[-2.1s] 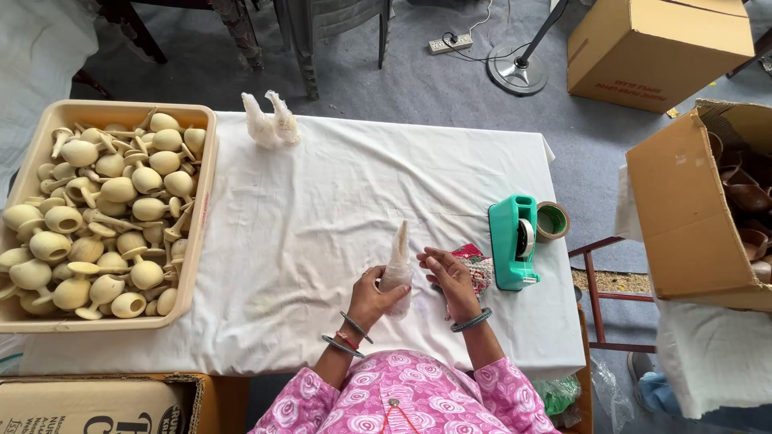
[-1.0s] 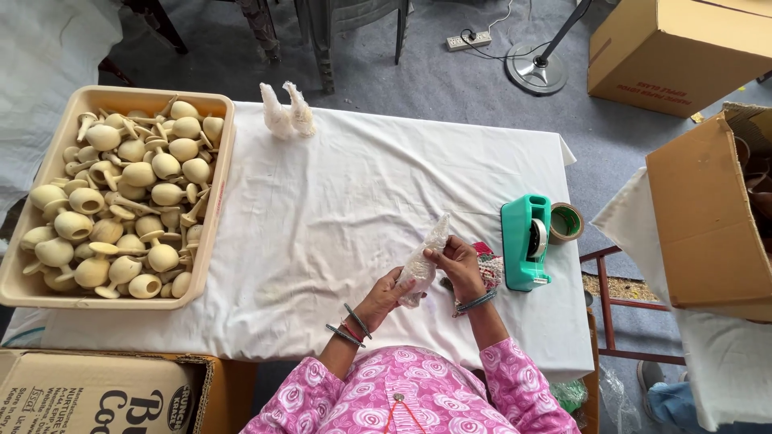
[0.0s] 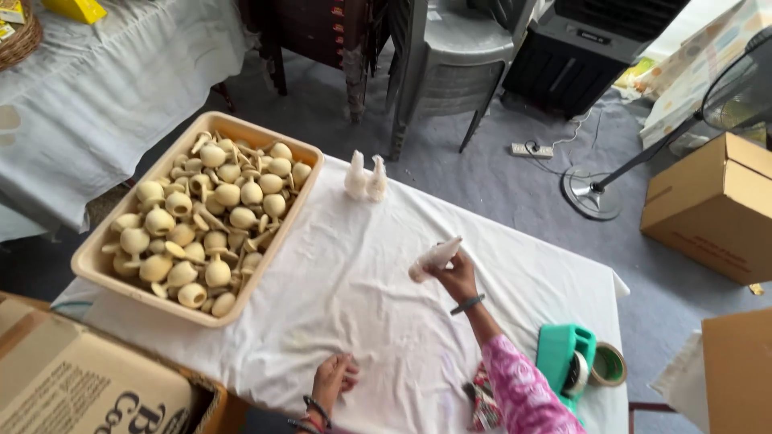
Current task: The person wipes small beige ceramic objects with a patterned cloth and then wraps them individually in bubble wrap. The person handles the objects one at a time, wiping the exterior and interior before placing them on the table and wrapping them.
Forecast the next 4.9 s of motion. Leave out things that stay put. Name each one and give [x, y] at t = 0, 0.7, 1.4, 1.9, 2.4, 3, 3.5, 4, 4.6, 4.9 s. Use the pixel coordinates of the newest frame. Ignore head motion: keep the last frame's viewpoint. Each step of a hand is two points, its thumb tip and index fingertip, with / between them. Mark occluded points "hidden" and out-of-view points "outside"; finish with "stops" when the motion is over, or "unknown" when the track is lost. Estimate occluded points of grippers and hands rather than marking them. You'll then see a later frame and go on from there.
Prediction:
bubble-wrapped ceramic piece: [434, 259] [348, 167] [346, 138] [345, 148] stops
beige ceramic goblet: [217, 272] [217, 272] [217, 272] [217, 272] [217, 272] [217, 272] [226, 241] [235, 211] [366, 289] [405, 314]
red patterned cloth: [485, 400] [485, 400] [485, 400] [485, 400] [485, 400] [485, 400] [485, 400] [485, 400] [485, 400] [484, 365]
right hand: [424, 269]/[436, 246] [342, 177]/[348, 160] [350, 141]/[360, 125] [343, 207]/[350, 195] [430, 333]/[435, 327] [444, 328]/[446, 326] [444, 331]/[446, 329] [440, 328]/[441, 328] [452, 341]/[468, 330] [476, 369]/[492, 348]

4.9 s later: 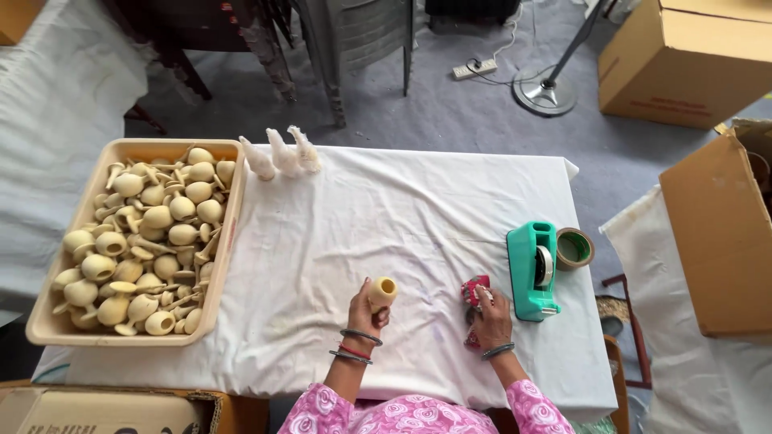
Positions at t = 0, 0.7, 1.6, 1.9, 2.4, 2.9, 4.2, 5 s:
beige ceramic goblet: [381, 293] [419, 300] [410, 298] [405, 305] [394, 288] [401, 310] [408, 277] [413, 293]
red patterned cloth: [476, 304] [424, 320] [417, 302] [418, 313] [432, 313] [424, 345] [421, 306] [428, 316]
left hand: [366, 278]/[381, 289] [413, 281]/[406, 289] [406, 282]/[418, 290] [400, 284]/[412, 288] [372, 269]/[379, 289] [386, 274]/[388, 295] [411, 280]/[412, 266] [434, 306]/[418, 285]
right hand: [474, 311]/[479, 285] [419, 280]/[408, 280] [415, 288]/[415, 278] [415, 296]/[411, 284] [429, 308]/[425, 288] [414, 352]/[409, 321] [411, 300]/[424, 266] [412, 316]/[415, 293]

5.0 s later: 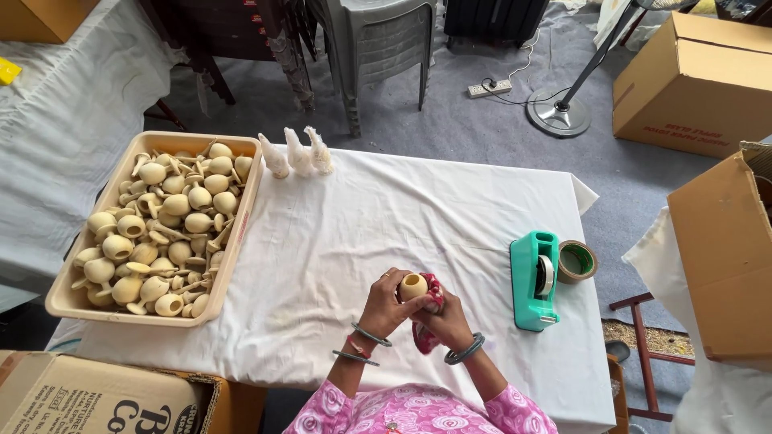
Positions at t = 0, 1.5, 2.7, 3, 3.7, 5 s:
beige ceramic goblet: [413, 288] [426, 290] [409, 285] [405, 276] [393, 272] [403, 292]
red patterned cloth: [427, 313] [437, 301] [424, 312] [429, 291] [413, 293] [420, 302]
left hand: [432, 299]/[417, 279] [435, 305]/[429, 271] [413, 294]/[411, 276] [398, 278]/[409, 265] [379, 267]/[408, 264] [391, 283]/[401, 288]
right hand: [411, 311]/[415, 289] [439, 271]/[430, 275] [422, 299]/[422, 277] [415, 287]/[421, 269] [403, 304]/[404, 269] [398, 290]/[404, 280]

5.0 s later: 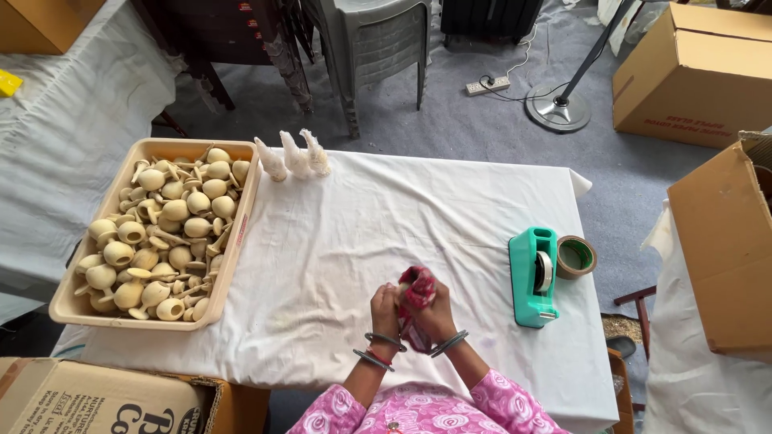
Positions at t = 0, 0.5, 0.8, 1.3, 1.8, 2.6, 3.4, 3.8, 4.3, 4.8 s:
beige ceramic goblet: [402, 292] [397, 286] [390, 262] [406, 278] [406, 269] [417, 271] [400, 266] [412, 271] [422, 280] [426, 288]
red patterned cloth: [417, 301] [416, 301] [430, 296] [424, 304] [426, 307] [423, 297] [429, 295] [431, 291] [439, 291] [442, 301]
left hand: [390, 283]/[400, 288] [393, 276]/[405, 275] [379, 256]/[386, 258] [393, 254]/[397, 252] [384, 255]/[394, 254] [390, 265]/[397, 263] [408, 264]/[400, 248] [422, 276]/[412, 268] [436, 296]/[422, 268] [435, 306]/[428, 274]
right hand: [395, 290]/[402, 280] [398, 294]/[397, 279] [428, 269]/[433, 260] [426, 278]/[414, 257] [438, 272]/[433, 265] [405, 286]/[419, 248] [453, 257]/[443, 252] [431, 272]/[433, 258] [430, 273]/[435, 261] [432, 273]/[433, 267]

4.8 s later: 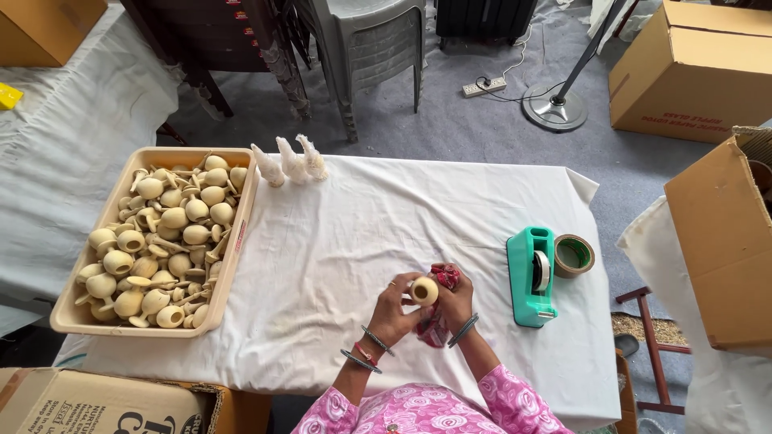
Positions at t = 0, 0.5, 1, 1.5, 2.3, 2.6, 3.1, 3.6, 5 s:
beige ceramic goblet: [423, 291] [402, 278] [390, 280] [392, 281] [392, 281] [405, 284] hidden hidden [409, 284]
red patterned cloth: [439, 304] [439, 295] [441, 284] [432, 269] [430, 299] [414, 278] [406, 279] [413, 278] [427, 300]
left hand: [433, 308]/[424, 277] [413, 285]/[397, 264] [401, 282]/[385, 268] [400, 283]/[390, 269] [406, 290]/[389, 261] [415, 296]/[404, 265] [423, 304]/[414, 285] [415, 300]/[411, 282] [402, 298]/[404, 259]
right hand: [429, 275]/[430, 269] [447, 262]/[459, 252] [418, 307]/[450, 265] [431, 288]/[433, 266] [426, 294]/[424, 286] [416, 293]/[417, 272] [420, 306]/[411, 285] [424, 291]/[421, 267] [422, 272]/[415, 272]

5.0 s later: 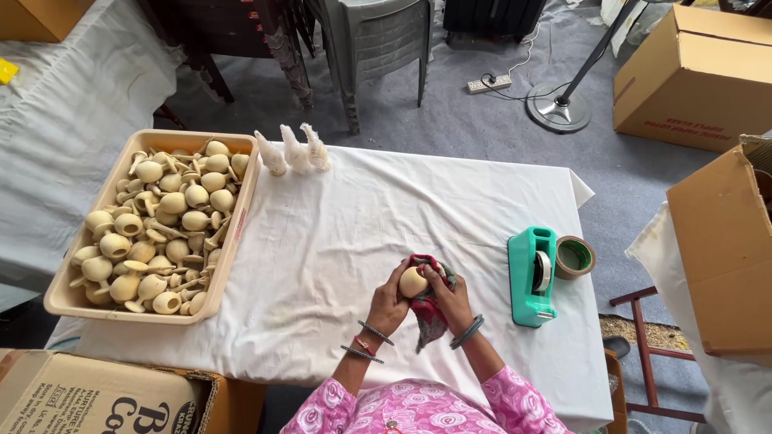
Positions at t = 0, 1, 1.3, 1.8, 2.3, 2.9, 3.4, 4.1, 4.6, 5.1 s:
beige ceramic goblet: [413, 282] [416, 279] [418, 291] [411, 293] [379, 293] [431, 253] stops
red patterned cloth: [428, 299] [425, 310] [430, 311] [444, 327] [457, 321] [457, 321] [457, 321] [457, 321] [452, 326] [426, 291]
beige ceramic pestle: hidden hidden hidden hidden hidden hidden hidden hidden [192, 234] [326, 260]
left hand: [405, 296]/[409, 257] [432, 295]/[409, 267] [435, 306]/[423, 274] [420, 312]/[417, 273] [370, 290]/[378, 289] [392, 317]/[381, 307] [304, 306]/[298, 302] [183, 268]/[186, 268] [171, 229]/[179, 229] [307, 251]/[319, 252]
right hand: [426, 270]/[419, 270] [416, 302]/[417, 291] [418, 305]/[422, 287] [433, 330]/[439, 305] [409, 313]/[418, 282] [424, 259]/[435, 236] [430, 267]/[457, 230] [438, 305]/[454, 289] [436, 301]/[456, 281] [416, 289]/[418, 276]

